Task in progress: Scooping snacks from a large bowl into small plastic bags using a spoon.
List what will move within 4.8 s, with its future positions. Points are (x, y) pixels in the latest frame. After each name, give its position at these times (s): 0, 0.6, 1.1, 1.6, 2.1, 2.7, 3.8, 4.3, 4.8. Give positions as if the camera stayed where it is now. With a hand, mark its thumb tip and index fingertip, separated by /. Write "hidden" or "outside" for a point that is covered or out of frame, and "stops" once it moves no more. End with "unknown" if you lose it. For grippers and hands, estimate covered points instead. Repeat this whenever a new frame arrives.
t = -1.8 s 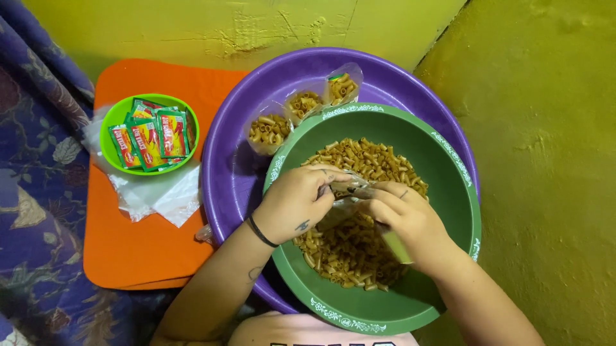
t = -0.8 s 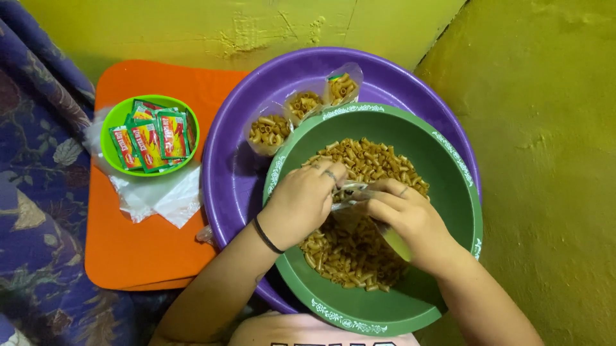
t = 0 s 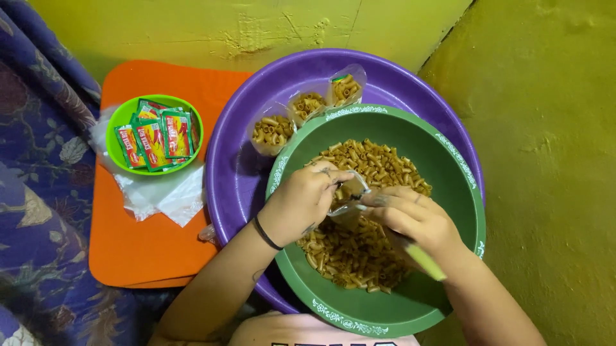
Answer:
metal spoon: (393, 234) (401, 195) (379, 217) (431, 182) (360, 232) (362, 244) (391, 203) (397, 209) (385, 217)
left hand: (332, 183)/(349, 178) (325, 183)/(348, 174) (332, 189)/(353, 175) (333, 190)/(354, 174) (329, 189)/(350, 171) (338, 185)/(336, 184) (333, 195)/(337, 187) (332, 188)/(351, 183) (330, 189)/(352, 178)
right hand: (373, 210)/(366, 215) (405, 202)/(392, 201) (378, 227)/(375, 221) (408, 192)/(416, 179) (356, 208)/(348, 206) (353, 237)/(354, 235) (396, 204)/(385, 206) (389, 218)/(388, 216) (384, 225)/(377, 221)

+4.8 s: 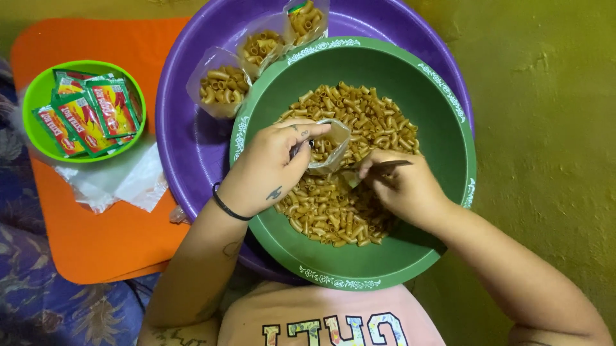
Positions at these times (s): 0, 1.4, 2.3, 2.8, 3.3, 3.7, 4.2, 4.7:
metal spoon: (372, 170) (343, 168) (359, 198) (352, 191) (364, 169) (357, 176) (365, 164) (359, 196)
right hand: (371, 178)/(363, 175) (346, 161)/(337, 162) (351, 175)/(345, 171) (337, 169)/(332, 173) (357, 152)/(346, 157) (346, 168)/(342, 169) (354, 157)/(341, 163) (339, 183)/(331, 175)

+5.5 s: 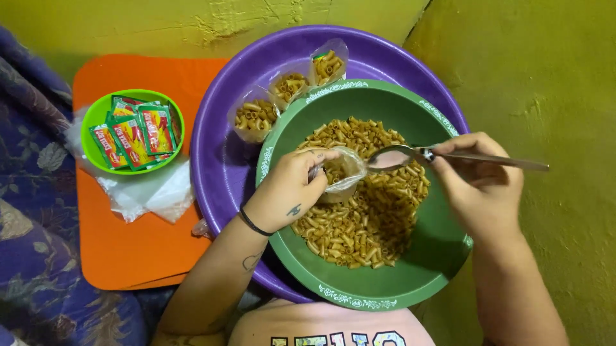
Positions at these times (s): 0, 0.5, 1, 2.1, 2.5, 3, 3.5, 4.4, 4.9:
metal spoon: (452, 157) (406, 175) (448, 160) (365, 205) (359, 206) (370, 209) (372, 209) (376, 216) (401, 202)
left hand: (320, 175)/(335, 157) (319, 176)/(337, 159) (318, 176)/(335, 158) (310, 172)/(339, 154) (329, 172)/(333, 163) (319, 178)/(344, 160) (322, 172)/(330, 165) (325, 173)/(323, 163) (327, 167)/(327, 155)
right hand: (435, 163)/(442, 150) (412, 174)/(411, 170) (461, 148)/(467, 145) (370, 218)/(353, 191) (357, 207)/(355, 209) (374, 217)/(365, 197) (375, 207)/(365, 199) (376, 216)/(366, 207) (394, 202)/(392, 199)

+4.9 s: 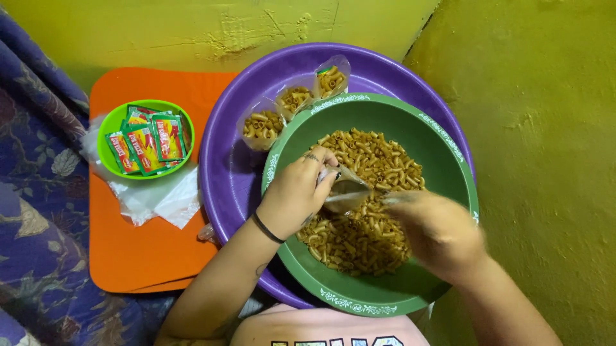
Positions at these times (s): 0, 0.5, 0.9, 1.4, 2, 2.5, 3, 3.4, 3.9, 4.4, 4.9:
metal spoon: (404, 211) (410, 187) (439, 180) (366, 214) (394, 215) (398, 218) (379, 214) (377, 209) (380, 213) (385, 219) (429, 192)
left hand: (332, 176)/(333, 164) (329, 178)/(345, 176) (326, 181)/(341, 168) (325, 189)/(341, 169) (324, 186)/(343, 165) (328, 190)/(349, 180) (329, 182)/(348, 166) (322, 181)/(351, 175) (328, 188)/(351, 172) (339, 190)/(342, 174) (329, 187)/(346, 177)
right hand: (397, 211)/(395, 208) (418, 186)/(418, 177) (453, 173)/(454, 166) (371, 218)/(361, 197) (387, 227)/(386, 217) (401, 234)/(394, 220) (385, 206)/(373, 204) (378, 205)/(364, 203) (388, 222)/(380, 214) (390, 220)/(380, 210) (442, 201)/(440, 186)

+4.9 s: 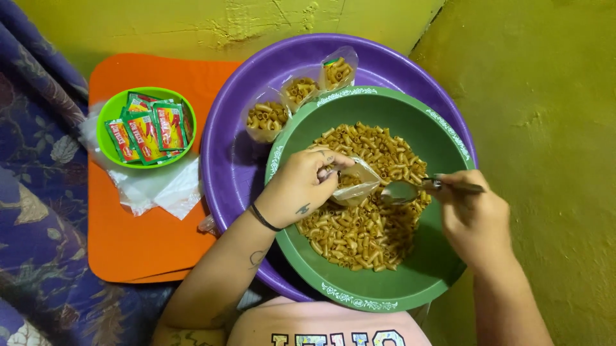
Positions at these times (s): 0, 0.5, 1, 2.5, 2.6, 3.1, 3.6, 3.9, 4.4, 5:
metal spoon: (431, 186) (413, 194) (440, 155) (369, 214) (373, 216) (370, 211) (378, 211) (374, 203) (382, 207) (389, 205)
right hand: (444, 195)/(443, 181) (430, 181)/(426, 177) (453, 146)/(464, 139) (369, 210)/(362, 215) (370, 211)/(365, 213) (375, 208)/(368, 212) (382, 204)/(373, 205) (373, 194)/(364, 194) (385, 197)/(374, 196) (390, 194)/(383, 196)

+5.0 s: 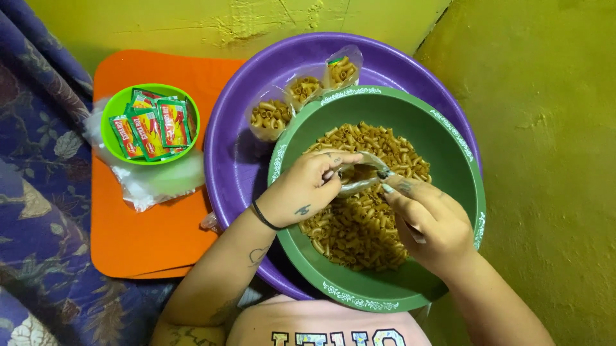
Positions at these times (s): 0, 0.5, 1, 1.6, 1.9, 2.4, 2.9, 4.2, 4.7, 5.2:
metal spoon: (393, 206) (382, 222) (387, 218) (408, 185) (430, 186) (411, 193) (448, 159) (388, 197) (401, 196) (377, 164)
small clear plastic snack bag: (361, 175) (351, 191) (361, 177) (356, 176) (357, 177) (356, 178) (358, 177) (356, 178) (355, 177) (351, 183)
left hand: (335, 179)/(357, 159) (335, 181)/(341, 174) (333, 185)/(360, 165) (332, 176)/(358, 161) (335, 177)/(357, 161) (336, 179)/(356, 161) (336, 181)/(358, 161) (331, 180)/(360, 157) (329, 181)/(359, 159) (335, 183)/(344, 149)
right hand: (394, 194)/(387, 196) (385, 229)/(378, 220) (389, 219)/(380, 212) (426, 194)/(422, 199) (440, 182)/(439, 177) (418, 187)/(417, 179) (464, 153)/(483, 140) (384, 198)/(383, 199) (391, 194)/(392, 199) (377, 167)/(370, 163)

